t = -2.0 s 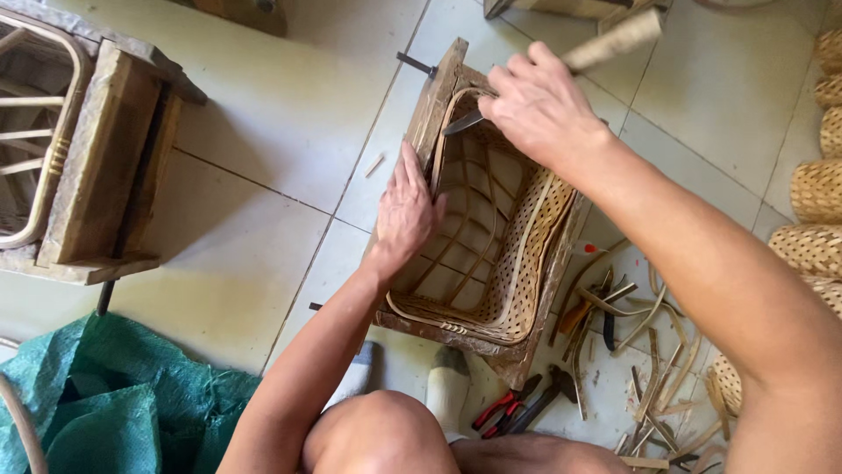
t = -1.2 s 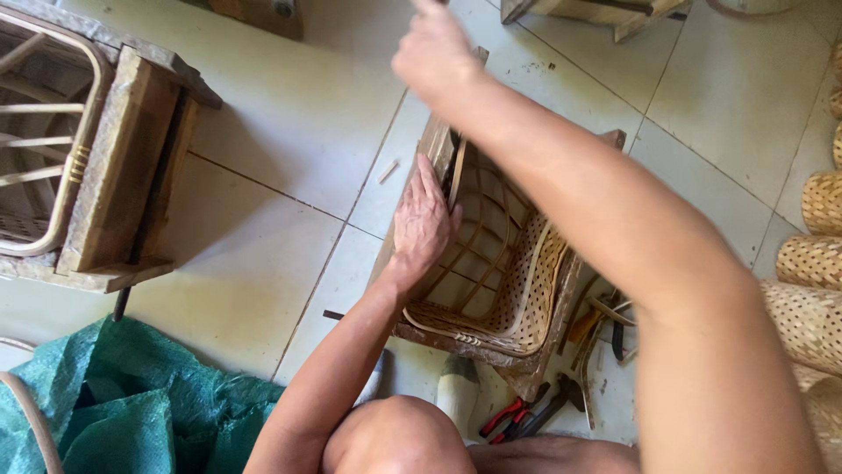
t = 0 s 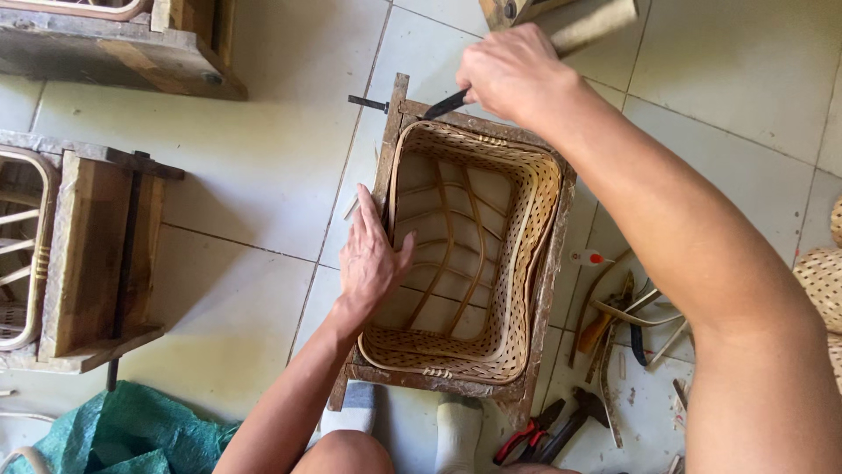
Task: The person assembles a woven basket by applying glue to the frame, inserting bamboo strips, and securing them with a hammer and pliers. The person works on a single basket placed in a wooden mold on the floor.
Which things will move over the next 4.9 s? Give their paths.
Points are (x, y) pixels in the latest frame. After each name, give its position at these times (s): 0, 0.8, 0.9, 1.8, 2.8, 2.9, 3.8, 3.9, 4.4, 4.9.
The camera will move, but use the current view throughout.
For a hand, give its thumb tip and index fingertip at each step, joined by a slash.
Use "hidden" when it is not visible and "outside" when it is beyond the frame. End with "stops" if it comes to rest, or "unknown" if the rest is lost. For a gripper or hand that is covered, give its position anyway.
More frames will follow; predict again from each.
knife with long wooden handle: (533, 59) (467, 61) (477, 61) (676, 157) (631, 315) (620, 317) (576, 312) (571, 314) (640, 378) (640, 437)
left hand: (411, 236)/(353, 183) (396, 236)/(353, 188) (397, 234)/(359, 189) (530, 164)/(499, 120) (553, 229)/(544, 175) (551, 272)/(515, 217) (548, 295)/(511, 237) (547, 294)/(509, 237) (537, 289)/(506, 234) (551, 291)/(525, 235)
right hand: (473, 100)/(478, 87) (463, 73)/(472, 65) (475, 74)/(480, 52) (605, 156)/(617, 155) (606, 272)/(598, 266) (597, 272)/(587, 272) (554, 270)/(551, 277) (552, 271)/(545, 275) (637, 347)/(629, 333) (656, 411)/(652, 398)

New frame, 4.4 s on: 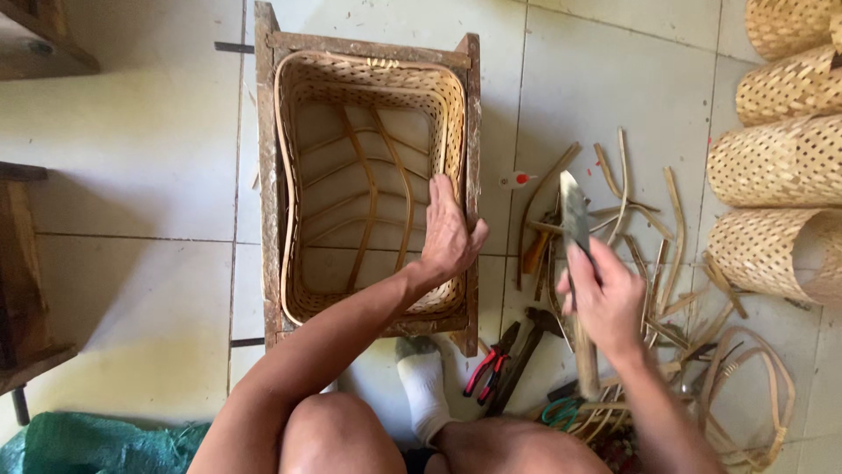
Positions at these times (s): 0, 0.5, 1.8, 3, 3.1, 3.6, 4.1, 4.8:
knife with long wooden handle: (579, 283) (591, 341) (505, 235) (535, 383) (543, 393) (551, 381) (538, 365) (524, 375)
left hand: (478, 224)/(438, 174) (491, 223)/(456, 171) (489, 229)/(435, 173) (418, 337)/(433, 305) (412, 331)/(429, 298) (420, 328)/(431, 300) (432, 339)/(433, 294) (324, 175)/(270, 167)
right hand: (572, 253)/(564, 243) (600, 313)/(597, 303) (479, 188)/(475, 190) (505, 346)/(501, 352) (502, 339)/(503, 351) (505, 336)/(507, 343) (519, 351)/(517, 340) (536, 285)/(558, 262)

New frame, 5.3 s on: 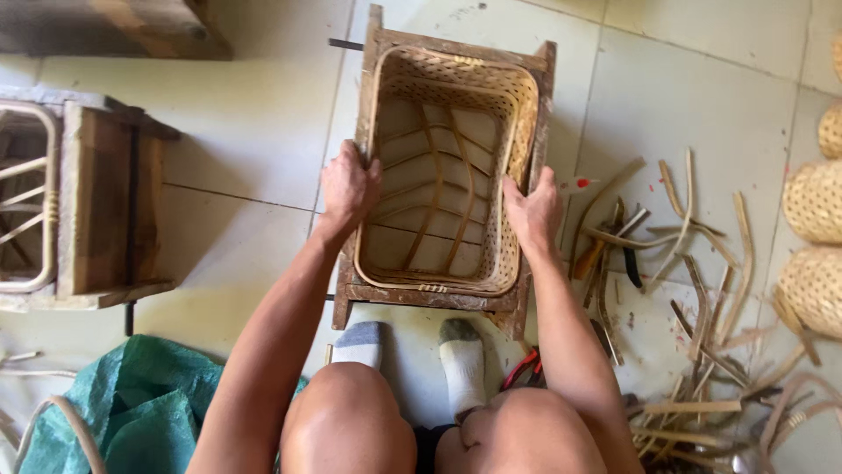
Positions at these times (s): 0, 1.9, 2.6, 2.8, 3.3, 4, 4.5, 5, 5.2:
green woven plastic sack: (132, 411) outside outside outside outside outside outside stops
bent rattan hoop: (55, 437) hidden outside outside outside outside outside stops
long pale bamboo strip: hidden hidden hidden hidden hidden hidden (194, 383) (421, 274) (444, 222)
left hand: (375, 160)/(357, 159) outside outside outside outside outside (233, 268)/(247, 257) (252, 402)/(292, 404) (255, 412)/(295, 393)
right hand: (510, 183)/(528, 183) (333, 221)/(321, 202) (300, 329)/(278, 309) (299, 337)/(276, 317) (310, 328)/(288, 307) (311, 344)/(288, 319) (250, 376)/(226, 343) (560, 128)/(557, 130) (552, 185)/(548, 185)

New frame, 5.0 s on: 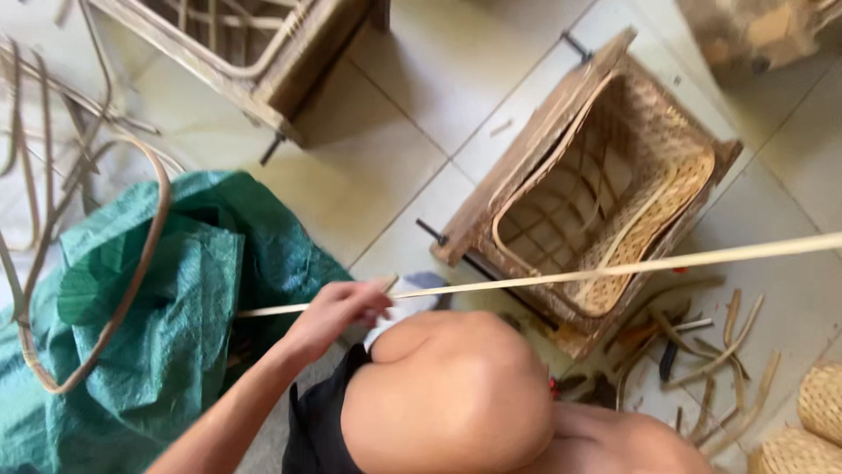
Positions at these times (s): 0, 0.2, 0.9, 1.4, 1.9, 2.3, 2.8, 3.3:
long pale bamboo strip: (579, 275) (584, 247) (593, 321) (556, 470) (538, 460) (558, 359) (566, 285) (544, 289)
left hand: (380, 279)/(395, 302) (346, 287)/(370, 295) (394, 160)/(389, 147) outside (659, 99)/(698, 76) (577, 157)/(586, 106) (603, 159)/(649, 119) (575, 160)/(613, 119)
right hand: (770, 242)/(761, 241) (716, 280)/(708, 278) (720, 403)/(706, 391) outside outside (772, 351)/(800, 330) (695, 236)/(735, 223) (650, 230)/(683, 214)

